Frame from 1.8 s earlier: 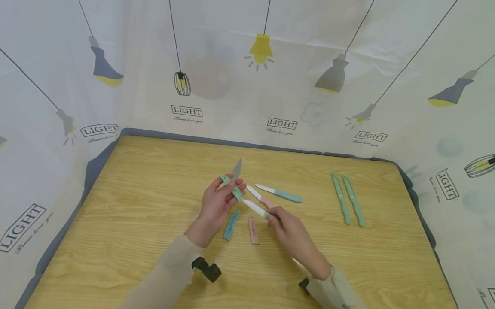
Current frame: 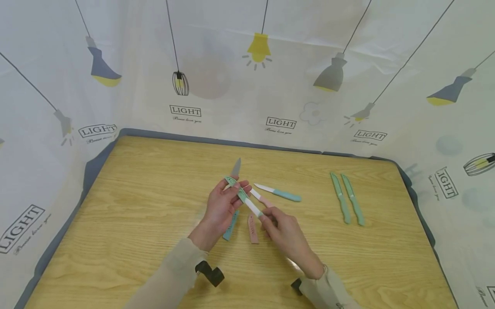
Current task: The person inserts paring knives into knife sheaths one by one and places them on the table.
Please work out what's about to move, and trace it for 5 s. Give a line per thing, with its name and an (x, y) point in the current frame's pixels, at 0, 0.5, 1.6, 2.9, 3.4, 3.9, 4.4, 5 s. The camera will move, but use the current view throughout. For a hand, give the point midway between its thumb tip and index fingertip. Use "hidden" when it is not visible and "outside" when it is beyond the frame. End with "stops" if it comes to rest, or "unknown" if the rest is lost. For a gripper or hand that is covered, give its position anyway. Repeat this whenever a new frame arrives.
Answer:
green-handled paring knife: (260, 215) (259, 214) (258, 212) (258, 210) (259, 210) (260, 212) (286, 208) (328, 203)
green knife sheath: (237, 189) (239, 190) (242, 191) (246, 193) (246, 194) (244, 196) (274, 193) (319, 188)
left hand: (240, 179) (242, 180) (246, 182) (250, 185) (249, 185) (247, 187) (245, 187) (222, 184)
right hand: (260, 214) (259, 213) (258, 212) (257, 209) (257, 208) (259, 211) (285, 210) (324, 202)

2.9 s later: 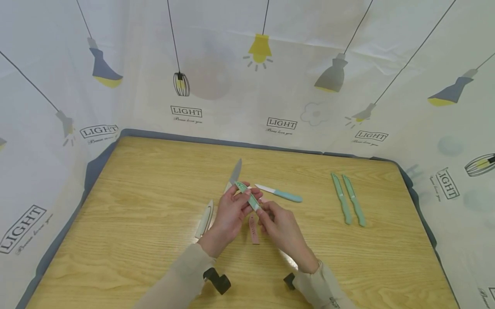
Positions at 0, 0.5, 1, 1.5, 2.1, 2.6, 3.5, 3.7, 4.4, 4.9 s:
green-handled paring knife: (259, 210) (260, 210) (261, 212) (287, 209) (329, 204) (354, 201) (368, 202) stops
green knife sheath: (247, 194) (246, 195) (245, 197) (275, 193) (320, 188) (346, 185) (362, 188) stops
left hand: (251, 186) (250, 186) (248, 187) (246, 187) (223, 185) (209, 185) (204, 187) (205, 189) (211, 206) (209, 211)
right hand: (258, 209) (257, 208) (259, 211) (286, 210) (325, 203) (349, 201) (364, 204) (363, 204) (365, 203) (352, 201)

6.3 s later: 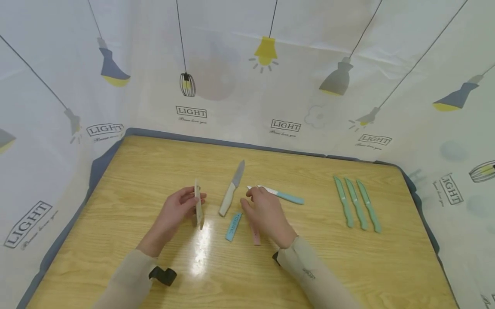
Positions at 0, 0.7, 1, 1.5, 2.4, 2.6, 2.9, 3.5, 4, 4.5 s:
cream-handled steel knife: (232, 188) (232, 188) (233, 187) (233, 184) (238, 186) (244, 191) (257, 197) (271, 215) (276, 229) (275, 232)
cream knife sheath: (199, 203) (189, 199) (189, 199) (191, 199) (197, 196) (202, 194) (211, 192) (222, 188) (225, 187) (228, 187)
left hand: (201, 191) (192, 188) (191, 188) (192, 187) (199, 186) (204, 185) (213, 182) (223, 179) (226, 178) (229, 178)
right hand: (245, 196) (232, 195) (228, 198) (235, 190) (240, 191) (246, 195) (257, 203) (273, 217) (274, 230) (273, 233)

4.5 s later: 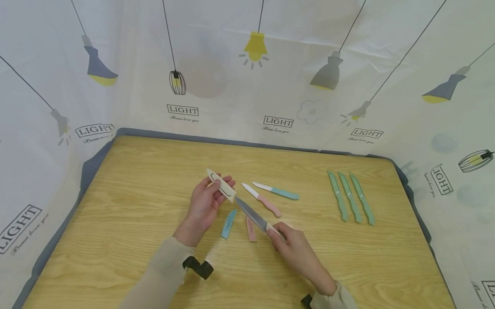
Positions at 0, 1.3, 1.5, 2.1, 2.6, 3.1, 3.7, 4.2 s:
cream-handled steel knife: (269, 228) (266, 227) (264, 225) (259, 219) (257, 216) (255, 213) stops
cream knife sheath: (221, 185) (229, 187) (229, 187) (231, 188) (231, 188) stops
left hand: (222, 176) (230, 178) (231, 178) (232, 179) (233, 179) (234, 179) stops
right hand: (267, 229) (263, 225) (262, 224) (258, 218) (255, 215) (254, 214) stops

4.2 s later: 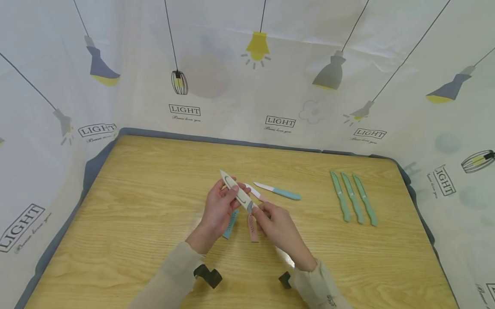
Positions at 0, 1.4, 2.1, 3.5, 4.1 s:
cream-handled steel knife: (255, 210) (256, 210) (273, 213) (329, 199) (329, 201)
cream knife sheath: (237, 189) (238, 192) (257, 193) (323, 182) (323, 184)
left hand: (238, 181) (240, 184) (245, 187) (217, 187) (218, 188)
right hand: (254, 211) (257, 209) (273, 212) (327, 203) (327, 204)

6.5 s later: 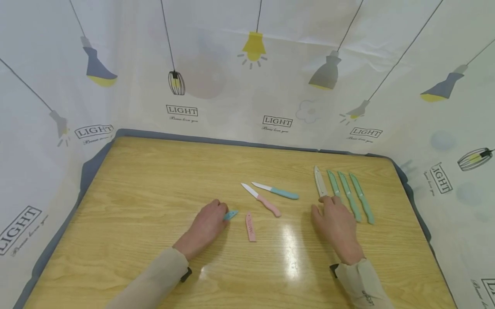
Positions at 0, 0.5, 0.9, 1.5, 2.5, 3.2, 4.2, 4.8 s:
blue knife sheath: (227, 217) (227, 215) (229, 207) (226, 202) (218, 204) (218, 203) (222, 201) (226, 196)
blue-handled paring knife: (275, 191) (275, 191) (275, 191) (275, 191) (275, 190) (276, 190) (284, 198) (279, 207)
left hand: (229, 216) (229, 214) (232, 203) (228, 194) (223, 194) (224, 193) (227, 191) (230, 186)
right hand: (315, 200) (311, 199) (305, 196) (295, 192) (275, 186) (276, 190) (285, 198) (278, 206)

